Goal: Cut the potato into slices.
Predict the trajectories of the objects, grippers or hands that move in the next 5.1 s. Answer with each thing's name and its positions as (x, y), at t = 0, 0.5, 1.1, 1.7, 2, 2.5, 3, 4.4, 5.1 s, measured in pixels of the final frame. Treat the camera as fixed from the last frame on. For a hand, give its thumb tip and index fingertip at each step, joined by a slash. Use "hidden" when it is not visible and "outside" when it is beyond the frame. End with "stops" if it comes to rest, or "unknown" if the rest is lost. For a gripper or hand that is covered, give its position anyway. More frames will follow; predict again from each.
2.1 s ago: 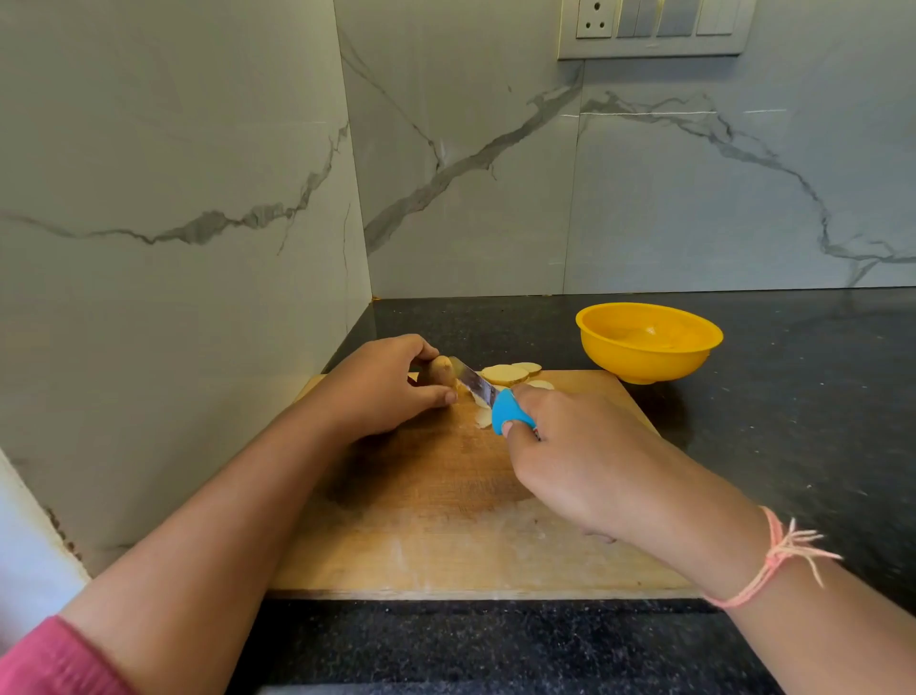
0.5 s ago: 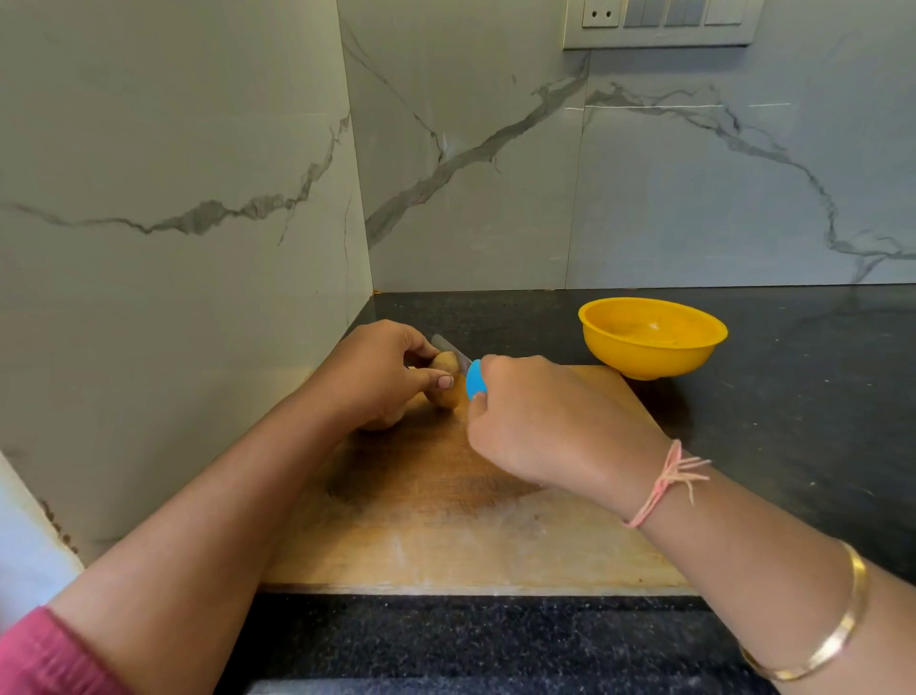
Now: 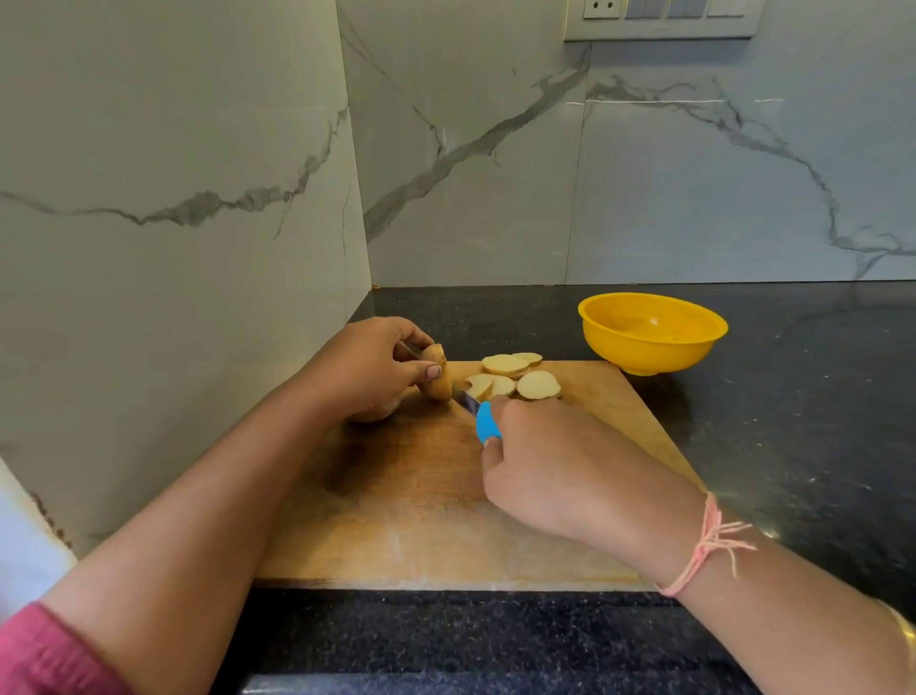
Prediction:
knife with blue handle: (487, 421) (500, 381) (498, 390) (486, 397) (493, 389) (481, 393) (470, 390) (484, 396) (471, 393)
partly cut potato: (435, 371) (439, 369) (453, 375) (432, 374) (438, 373) (436, 376) stops
left hand: (439, 368)/(436, 344) (447, 372)/(443, 335) (467, 392)/(449, 354) (447, 391)/(430, 363) (449, 390)/(443, 352) (449, 388)/(436, 358) (445, 390)/(437, 361) (438, 374)/(429, 353) (441, 378)/(429, 357)
right hand: (476, 436)/(473, 424) (499, 378)/(490, 350) (494, 393)/(489, 369) (490, 396)/(484, 363) (490, 389)/(487, 360) (471, 398)/(474, 367) (457, 409)/(463, 394) (471, 392)/(471, 361) (458, 436)/(461, 369)

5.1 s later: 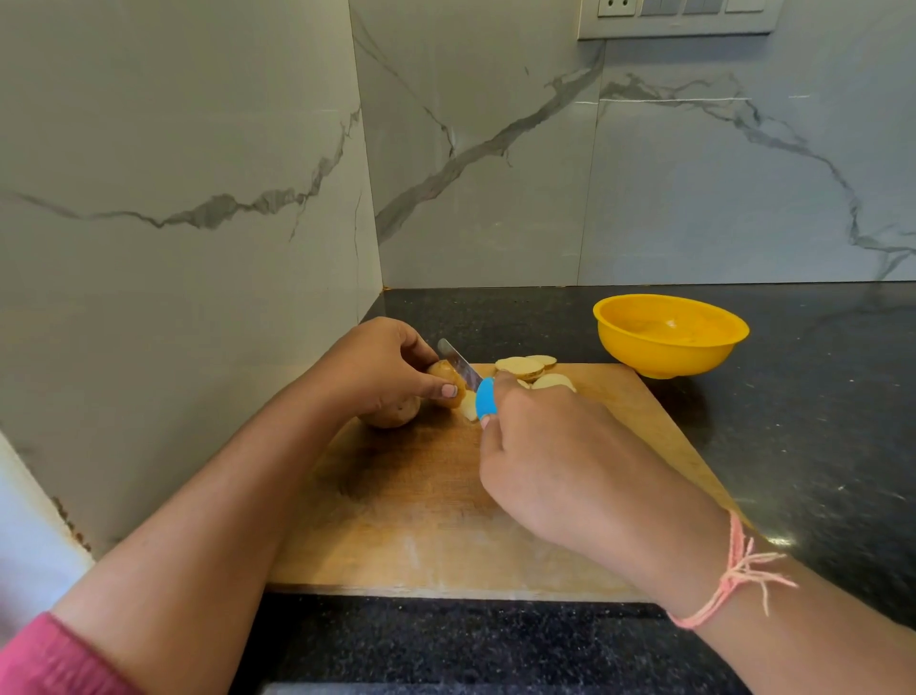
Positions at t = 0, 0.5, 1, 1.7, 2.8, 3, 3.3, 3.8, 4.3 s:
knife with blue handle: (487, 397) (464, 374) (475, 396) (498, 432) (488, 393) (466, 378) (487, 401) (461, 387) (483, 421)
right hand: (474, 440)/(476, 373) (454, 396)/(473, 397) (462, 413)/(461, 408) (496, 457)/(485, 435) (480, 405)/(478, 387) (456, 397)/(459, 382) (477, 422)/(473, 392) (456, 409)/(444, 381) (481, 445)/(474, 427)

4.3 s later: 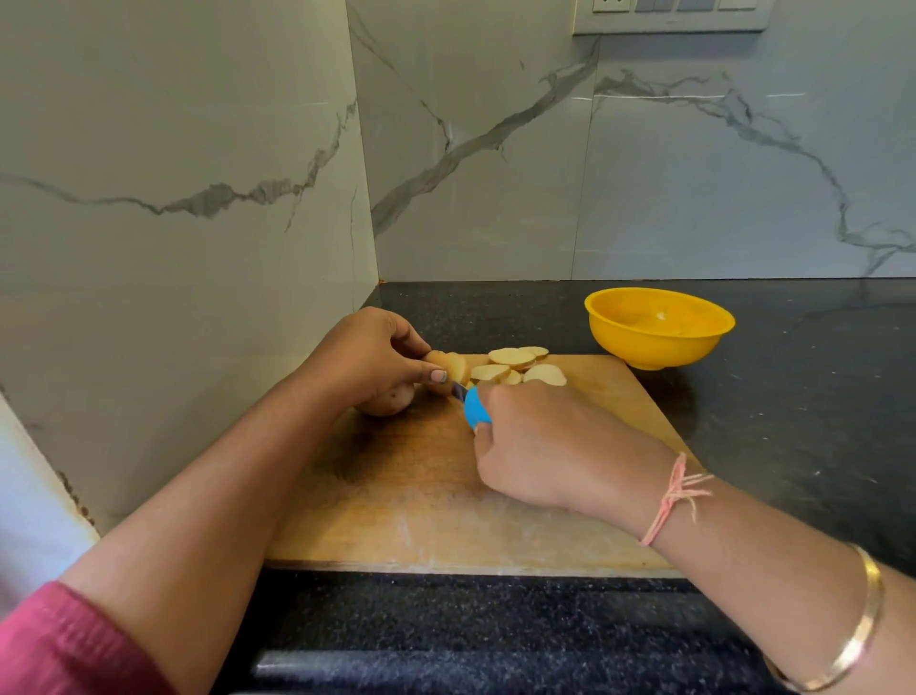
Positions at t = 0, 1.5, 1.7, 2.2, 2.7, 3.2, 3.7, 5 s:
knife with blue handle: (475, 408) (476, 374) (476, 372) (464, 396) (457, 395) (537, 426) (491, 393) (474, 415)
right hand: (472, 431)/(467, 415) (474, 389)/(477, 387) (477, 387)/(486, 389) (451, 415)/(457, 401) (451, 412)/(447, 394) (535, 414)/(520, 397) (476, 393)/(476, 362) (459, 439)/(463, 421)

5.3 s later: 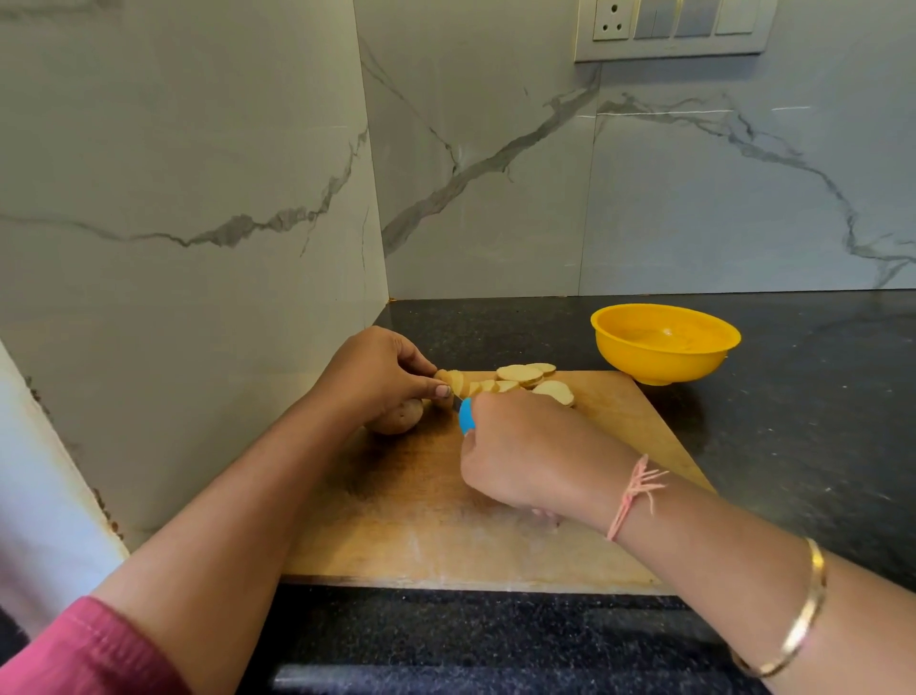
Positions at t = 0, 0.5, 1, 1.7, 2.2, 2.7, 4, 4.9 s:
knife with blue handle: (467, 416) (545, 441) (501, 416) (511, 422) (514, 416) (501, 411) (513, 433) (482, 418)
left hand: (445, 382)/(439, 369) (446, 383)/(438, 370) (445, 380)/(439, 371) (449, 383)/(439, 379) (448, 388)/(450, 371) (450, 387)/(443, 379) (459, 389)/(442, 395) (457, 387)/(440, 397)
right hand: (461, 434)/(465, 425) (545, 433)/(526, 403) (489, 414)/(485, 373) (501, 427)/(499, 388) (512, 410)/(509, 426) (498, 408)/(498, 438) (523, 430)/(516, 451) (491, 423)/(498, 453)

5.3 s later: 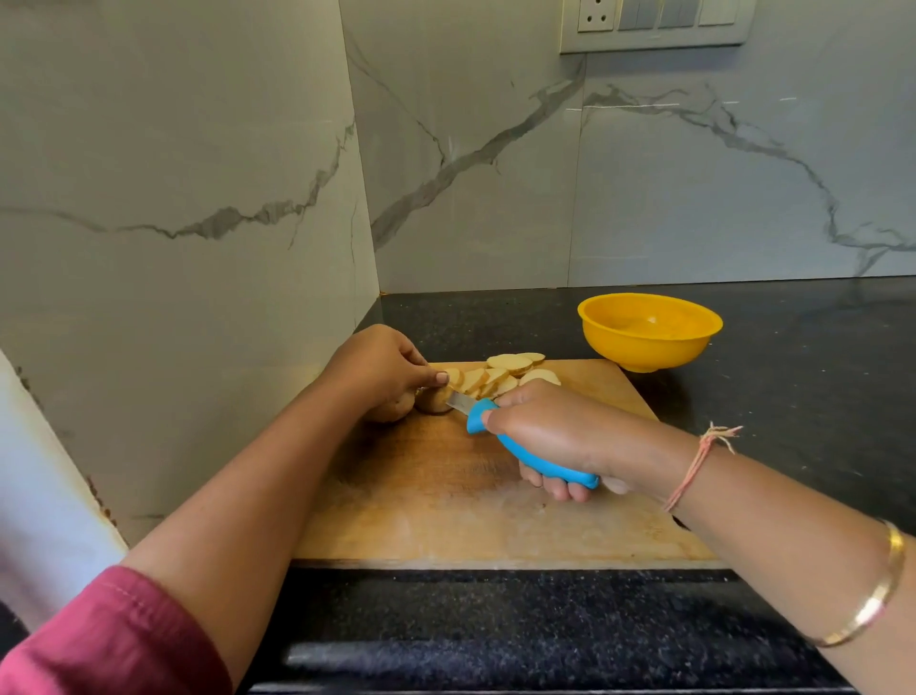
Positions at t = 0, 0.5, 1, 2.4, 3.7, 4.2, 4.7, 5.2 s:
knife with blue handle: (484, 417) (517, 356) (546, 393) (510, 405) (584, 427) (548, 329) (571, 322) (579, 330)
partly cut potato: (435, 397) (452, 332) (479, 391) (463, 400) (455, 384) (469, 364) (565, 396) (565, 396)
pile of potato slices: (505, 375) (505, 375) (505, 375) (505, 375) (505, 375) (505, 375) (505, 375) (529, 376)
left hand: (446, 371)/(434, 378) (446, 350)/(442, 320) (477, 409)/(496, 368) (455, 394)/(470, 373) (441, 380)/(447, 369) (458, 362)/(469, 341) (508, 362)/(519, 362) (551, 343)/(544, 357)
right hand: (483, 417)/(489, 441) (513, 351)/(512, 371) (541, 393)/(529, 396) (508, 412)/(505, 390) (586, 432)/(564, 426) (543, 331)/(540, 322) (558, 326)/(573, 342) (567, 330)/(574, 344)

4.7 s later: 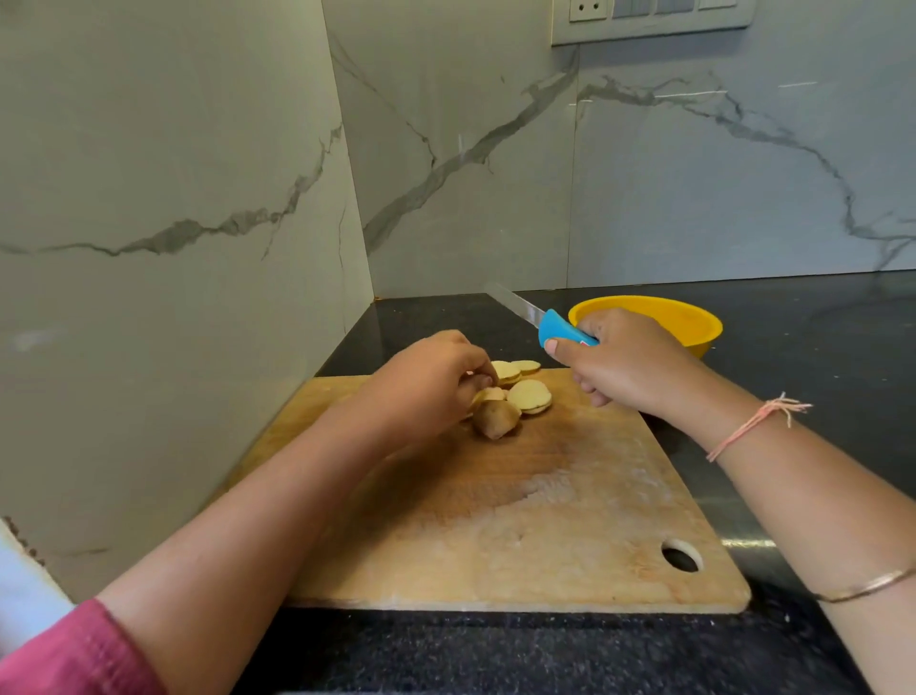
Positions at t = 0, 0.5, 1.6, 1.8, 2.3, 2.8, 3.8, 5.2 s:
knife with blue handle: (555, 330) (566, 338) (536, 334) (541, 328) (534, 329) (540, 310) (479, 403) (528, 436)
whole brown potato: (362, 419) (362, 419) (362, 419) (362, 419) (362, 419) (362, 419) (407, 399) (409, 405)
pile of potato slices: (515, 388) (508, 390) (530, 393) (547, 395) (538, 393) (527, 387) stops
left hand: (489, 373)/(503, 373) (539, 351)/(534, 364) (495, 330)/(515, 364) (513, 326)/(539, 353) (504, 333)/(522, 344) (434, 331)/(470, 312) (433, 404)/(434, 369) (429, 413)/(425, 377)
right hand: (541, 334)/(559, 351) (551, 338)/(562, 353) (529, 327)/(522, 350) (535, 320)/(525, 342) (532, 323)/(521, 344) (533, 306)/(529, 341) (479, 400)/(467, 372) (525, 433)/(503, 391)

